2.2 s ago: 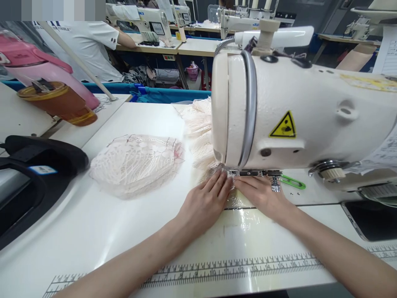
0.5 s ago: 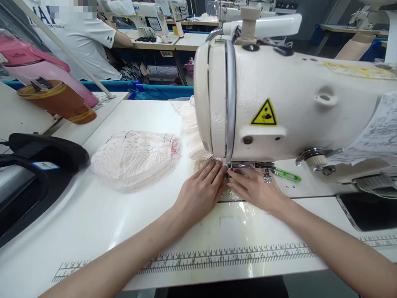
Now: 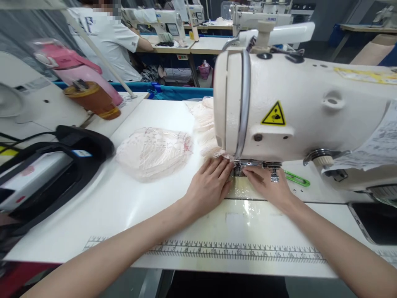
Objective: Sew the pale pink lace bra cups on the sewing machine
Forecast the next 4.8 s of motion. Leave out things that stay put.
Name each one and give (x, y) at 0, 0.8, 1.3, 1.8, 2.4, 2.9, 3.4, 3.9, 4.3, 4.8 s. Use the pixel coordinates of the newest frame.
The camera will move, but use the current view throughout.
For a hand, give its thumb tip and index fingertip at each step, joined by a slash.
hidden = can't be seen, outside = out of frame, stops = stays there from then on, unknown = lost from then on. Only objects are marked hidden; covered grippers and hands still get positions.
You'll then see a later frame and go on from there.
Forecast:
pale pink lace bra cup: (216, 155) (225, 156) (225, 156) (225, 156) (225, 156) (225, 156) (225, 156) hidden hidden hidden
pale pink lace bra cup: (154, 152) (155, 150) (232, 217) (232, 208) (227, 197) (225, 195) (226, 195) (223, 187) (228, 184) (229, 180)
left hand: (233, 180)/(234, 167) (174, 152)/(173, 144) (239, 221)/(246, 204) (236, 193)/(240, 183) (232, 184)/(237, 171) (231, 184)/(239, 171) (231, 182)/(241, 170) (205, 209)/(219, 201) (220, 179)/(227, 185) (227, 186)/(240, 175)
right hand: (247, 171)/(245, 171) (250, 173)/(244, 173) (252, 174)/(241, 171) (256, 181)/(244, 184) (252, 179)/(240, 178) (252, 178)/(242, 176) (252, 178)/(242, 175) (255, 183)/(241, 179) (248, 183)/(240, 182) (249, 183)/(240, 190)

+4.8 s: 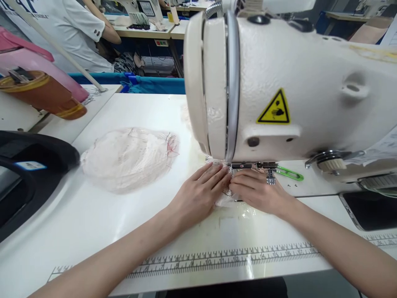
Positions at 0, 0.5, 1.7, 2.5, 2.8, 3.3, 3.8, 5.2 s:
pale pink lace bra cup: (220, 184) (220, 182) (213, 175) (212, 171) (212, 171) (213, 170) (211, 170) (208, 174)
left hand: (219, 190)/(232, 176) (218, 192)/(231, 174) (212, 189)/(227, 177) (221, 191)/(225, 172) (222, 191)/(226, 173) (220, 190)/(228, 174) (221, 188)/(229, 176) (218, 194)/(218, 195)
right hand: (242, 184)/(233, 192) (242, 181)/(236, 189) (237, 183)/(227, 186) (236, 185)/(229, 186) (237, 184)/(230, 185) (240, 181)/(232, 176) (243, 179)/(229, 174) (228, 197)/(226, 203)

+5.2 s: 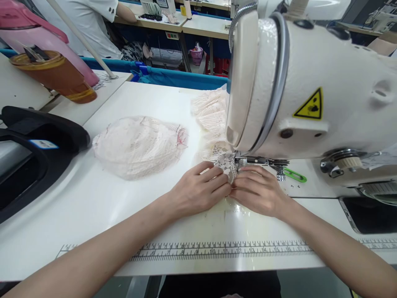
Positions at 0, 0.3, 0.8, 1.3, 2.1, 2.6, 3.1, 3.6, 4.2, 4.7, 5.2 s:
pale pink lace bra cup: (217, 167) (217, 166) (216, 164) (217, 164) (220, 167) (219, 162) (217, 158) (215, 155) (214, 152) stops
left hand: (226, 187)/(225, 188) (223, 190)/(235, 170) (223, 191)/(235, 172) (224, 189)/(236, 171) (231, 190)/(239, 171) (230, 184)/(233, 178) (228, 179)/(230, 174) (228, 180)/(235, 168) (229, 178)/(235, 167) (227, 178)/(234, 166) (230, 176)/(233, 163)
right hand: (235, 191)/(233, 196) (236, 191)/(231, 196) (236, 189)/(233, 195) (240, 187)/(234, 192) (247, 177)/(245, 176) (240, 182)/(234, 186) (241, 179)/(233, 180) (245, 173)/(236, 172) (246, 164)/(237, 167) (240, 177)/(235, 169) (240, 175)/(234, 166)

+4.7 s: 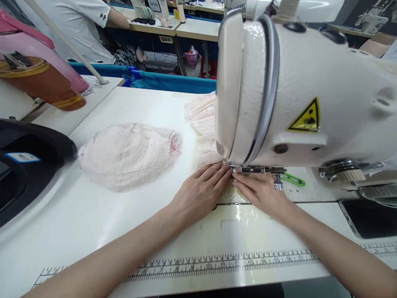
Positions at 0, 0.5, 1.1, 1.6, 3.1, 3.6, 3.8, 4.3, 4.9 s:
pale pink lace bra cup: (130, 155) (130, 155) (130, 155) (130, 154) (54, 172) (223, 238) (226, 234) (226, 208) (226, 208)
left hand: (224, 186)/(230, 173) (227, 184)/(230, 170) (226, 186)/(229, 170) (156, 152)/(157, 158) unknown
right hand: (238, 185)/(232, 175) (238, 183)/(231, 172) (241, 180)/(238, 171) (246, 181)/(242, 174) (248, 175)/(244, 174) (256, 172)/(243, 171) (256, 176)/(242, 175) (245, 177)/(232, 172) (245, 180)/(231, 172)

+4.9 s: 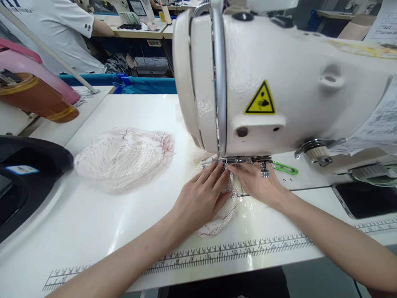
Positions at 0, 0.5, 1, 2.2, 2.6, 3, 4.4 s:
pale pink lace bra cup: (218, 200) (218, 199) (213, 193) (211, 182) (212, 180) (211, 178) (205, 172)
left hand: (230, 192)/(232, 171) (231, 191)/(230, 169) (204, 232)/(213, 227) (213, 197)/(223, 192) (213, 197)/(225, 190) (217, 196)/(229, 187) (206, 188)/(216, 185)
right hand: (238, 173)/(224, 167) (245, 171)/(232, 169) (244, 186)/(235, 193) (232, 191)/(226, 194) (233, 193)/(226, 192) (235, 187)/(230, 185) (230, 182)/(222, 188)

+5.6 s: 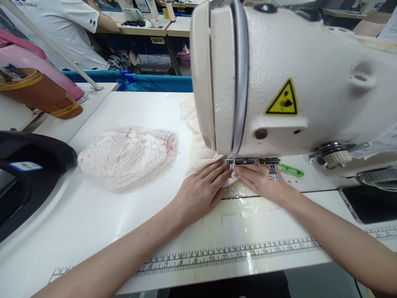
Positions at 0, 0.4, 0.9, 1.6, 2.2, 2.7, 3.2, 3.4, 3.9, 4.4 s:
left hand: (226, 186)/(233, 173) (221, 182)/(226, 179) (221, 181)/(224, 175) (223, 186)/(227, 179) (217, 184)/(228, 173) (216, 184)/(226, 171) (225, 188)/(230, 172) (227, 188)/(232, 172) (225, 186)/(234, 174) (217, 187)/(228, 175)
right hand: (246, 168)/(238, 174) (240, 175)/(230, 177) (230, 181)/(224, 179) (231, 182)/(226, 182) (231, 184)/(226, 188) (234, 181)/(226, 186) (239, 178)/(235, 181) (241, 175)/(238, 177) (246, 173)/(237, 173) (241, 175)/(230, 176)

